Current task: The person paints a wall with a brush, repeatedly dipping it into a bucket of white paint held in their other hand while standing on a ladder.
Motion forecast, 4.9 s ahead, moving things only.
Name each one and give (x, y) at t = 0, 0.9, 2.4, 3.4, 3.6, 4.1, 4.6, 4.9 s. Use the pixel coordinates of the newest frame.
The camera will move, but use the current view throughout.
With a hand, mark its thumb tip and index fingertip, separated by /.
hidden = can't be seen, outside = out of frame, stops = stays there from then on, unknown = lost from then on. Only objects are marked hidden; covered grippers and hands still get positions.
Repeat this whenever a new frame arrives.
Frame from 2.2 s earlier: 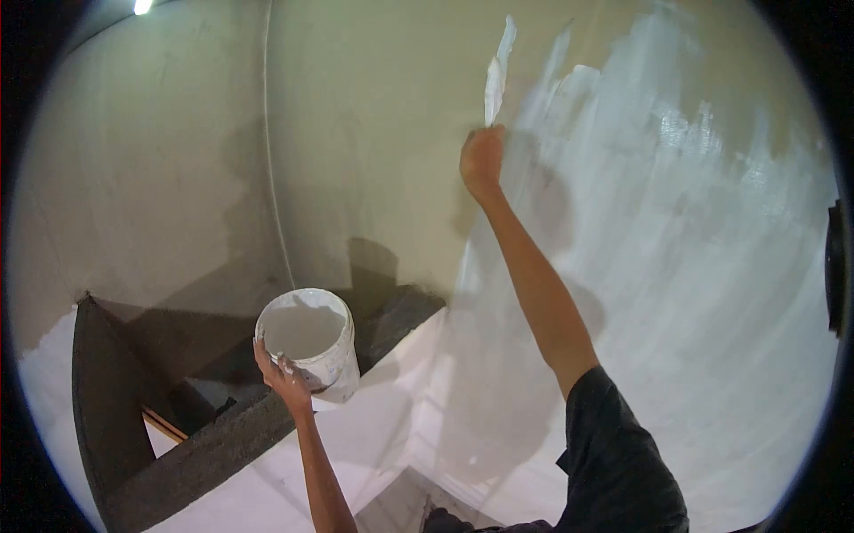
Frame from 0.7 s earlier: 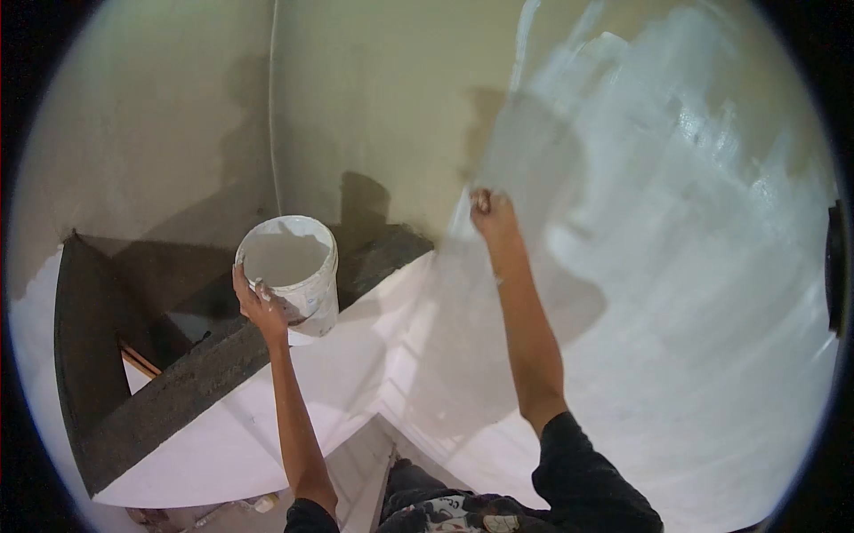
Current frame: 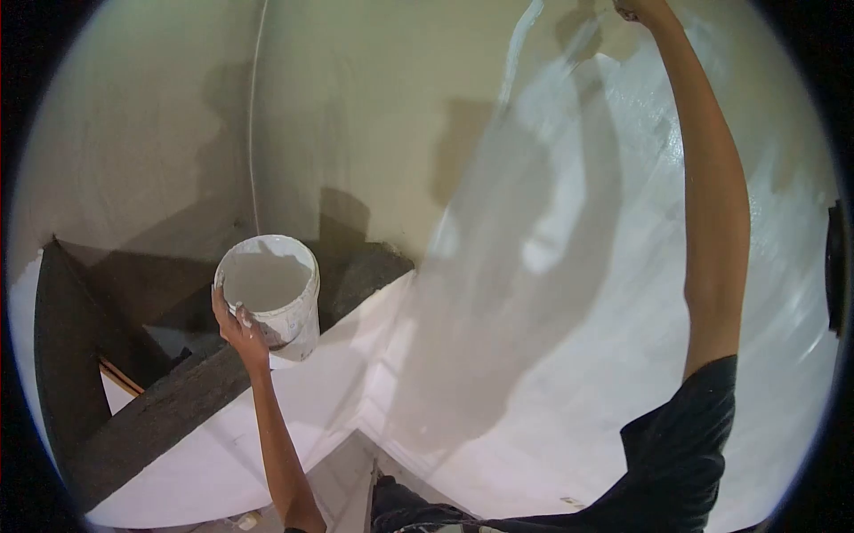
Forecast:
wide paintbrush: (623, 8) (507, 136) hidden (436, 292) (433, 306) (475, 213) (498, 134) (448, 231)
right hand: outside (472, 155)/(475, 154) outside (429, 309)/(428, 309) (427, 320)/(428, 319) (483, 206)/(482, 200) (467, 158)/(468, 152) (426, 259)/(428, 257)

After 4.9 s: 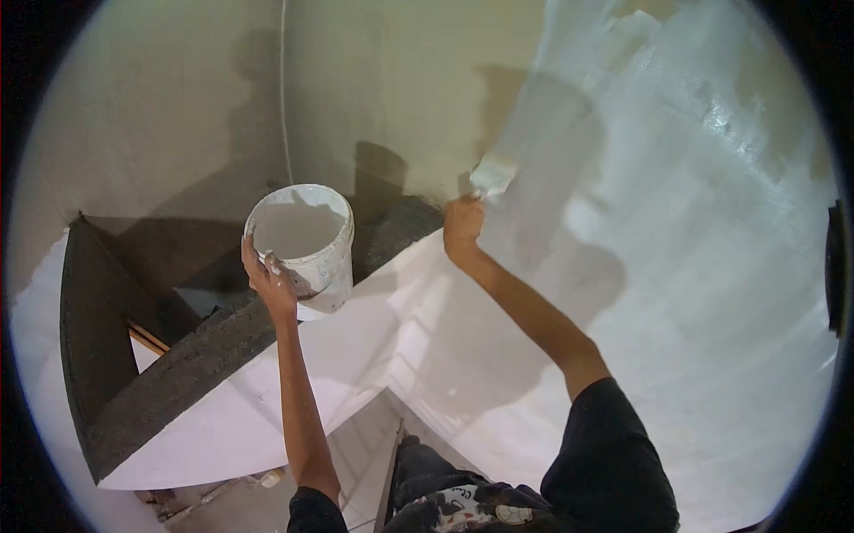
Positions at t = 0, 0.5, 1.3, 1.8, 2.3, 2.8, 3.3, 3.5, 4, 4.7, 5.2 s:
wide paintbrush: (488, 183) (456, 256) (498, 309) (565, 222) (624, 181) (499, 331) (585, 267) (631, 241) (530, 328) (634, 289) (588, 335)
right hand: (465, 210)/(467, 209) (445, 279)/(450, 275) (493, 309)/(490, 318) (558, 222)/(549, 236) (613, 200)/(597, 212) (492, 339)/(484, 346) (582, 262)/(563, 275) (624, 257)/(602, 270) (517, 339)/(509, 350) (635, 300)/(616, 315) (577, 347)/(563, 355)

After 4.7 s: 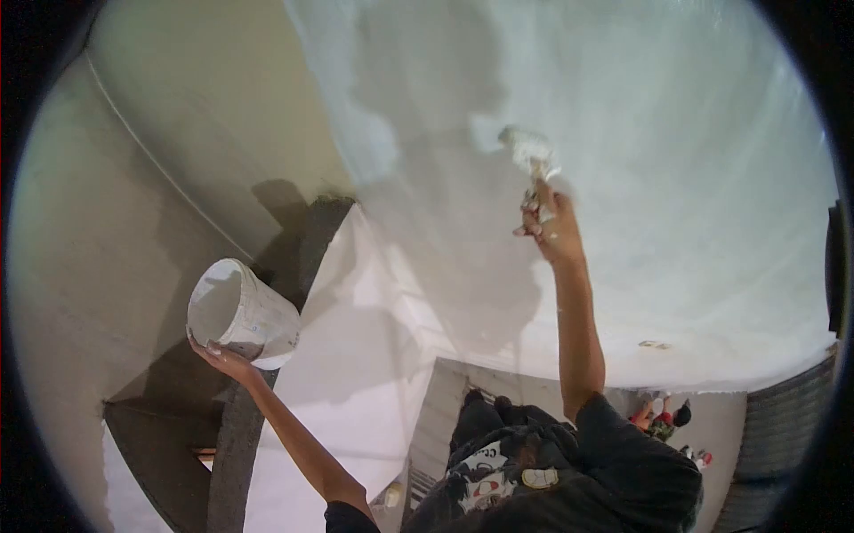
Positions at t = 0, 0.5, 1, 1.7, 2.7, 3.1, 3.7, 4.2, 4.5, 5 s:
wide paintbrush: (535, 163) (545, 228) (498, 284) (477, 182) (423, 167) (433, 196) (432, 254) (379, 111) (380, 38) (454, 247)
right hand: (544, 175)/(532, 204) (540, 247)/(531, 262) (495, 290)/(493, 304) (471, 209)/(465, 229) (420, 180)/(417, 210) (429, 222)/(432, 233) (427, 257)/(424, 267) (360, 120)/(354, 140) (374, 61)/(370, 99) (453, 264)/(454, 282)

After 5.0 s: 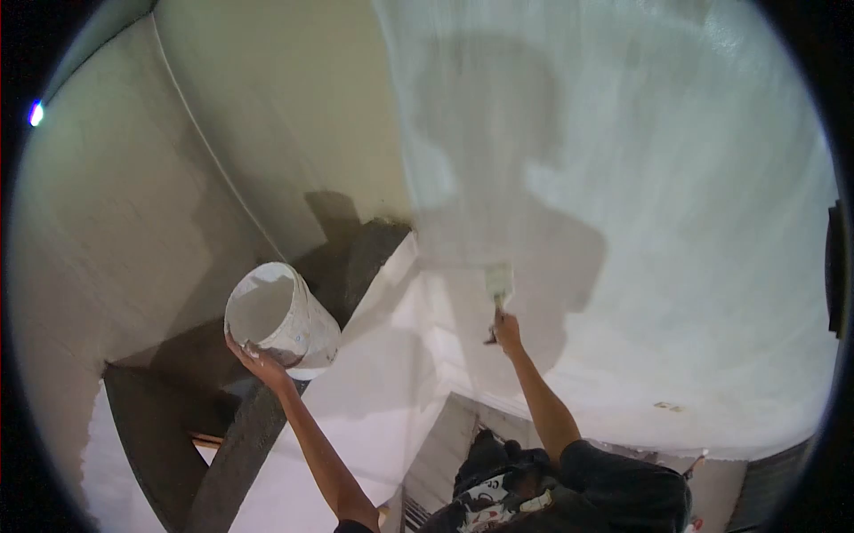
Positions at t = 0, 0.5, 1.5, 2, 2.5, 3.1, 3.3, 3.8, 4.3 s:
wide paintbrush: (499, 292) (556, 221) (553, 316) (597, 223) (734, 37) (741, 36) (715, 134) (681, 216) hidden
right hand: (496, 308)/(494, 326) (555, 223)/(546, 249) (544, 332)/(539, 349) (606, 224)/(597, 245) unknown

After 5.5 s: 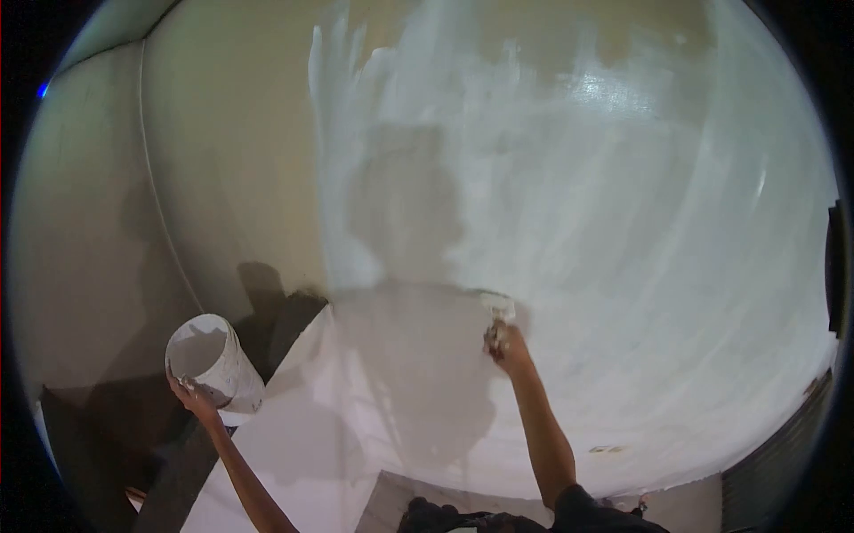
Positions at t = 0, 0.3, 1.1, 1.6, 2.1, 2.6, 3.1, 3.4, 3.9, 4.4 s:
wide paintbrush: (499, 316) (493, 250) (504, 60) (408, 105) (409, 264) (361, 194) (403, 135) (430, 101) (422, 301) (464, 83)
right hand: (496, 318)/(494, 332) (501, 261)/(503, 258) (506, 56)/(508, 56) (398, 123)/(396, 150) (403, 289)/(403, 306) (362, 182)/(365, 187) (375, 10)/(372, 16) (431, 117)/(426, 144) (421, 316)/(417, 333) (462, 98)/(460, 128)

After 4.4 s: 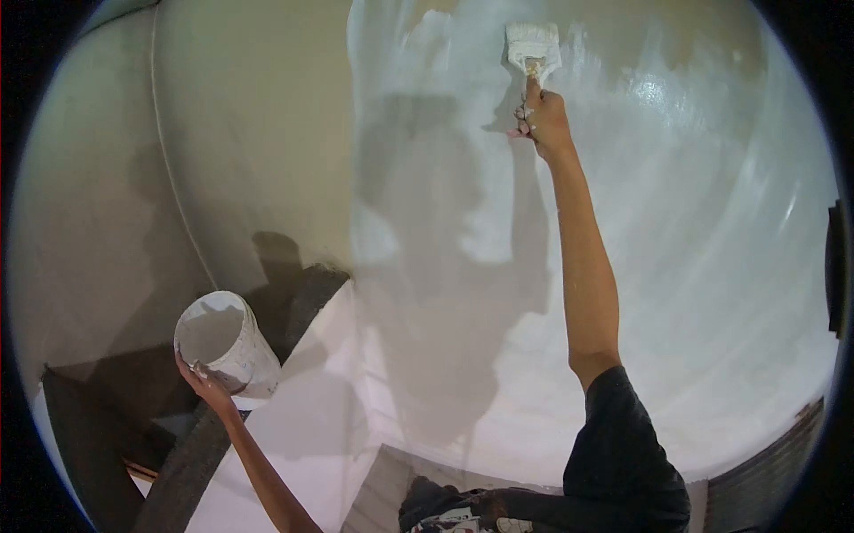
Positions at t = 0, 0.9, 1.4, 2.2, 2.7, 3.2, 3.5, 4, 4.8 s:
wide paintbrush: (534, 63) (435, 337) (439, 138) (474, 233) (444, 341) (422, 55) (406, 65) (404, 230) (395, 159)
right hand: (530, 79)/(523, 110) (433, 335)/(430, 348) (450, 128)/(457, 138) (468, 256)/(464, 275) (444, 335)/(441, 350) (414, 66)/(401, 93) (400, 80)/(391, 107) (395, 250)/(390, 272) (395, 159)/(394, 170)

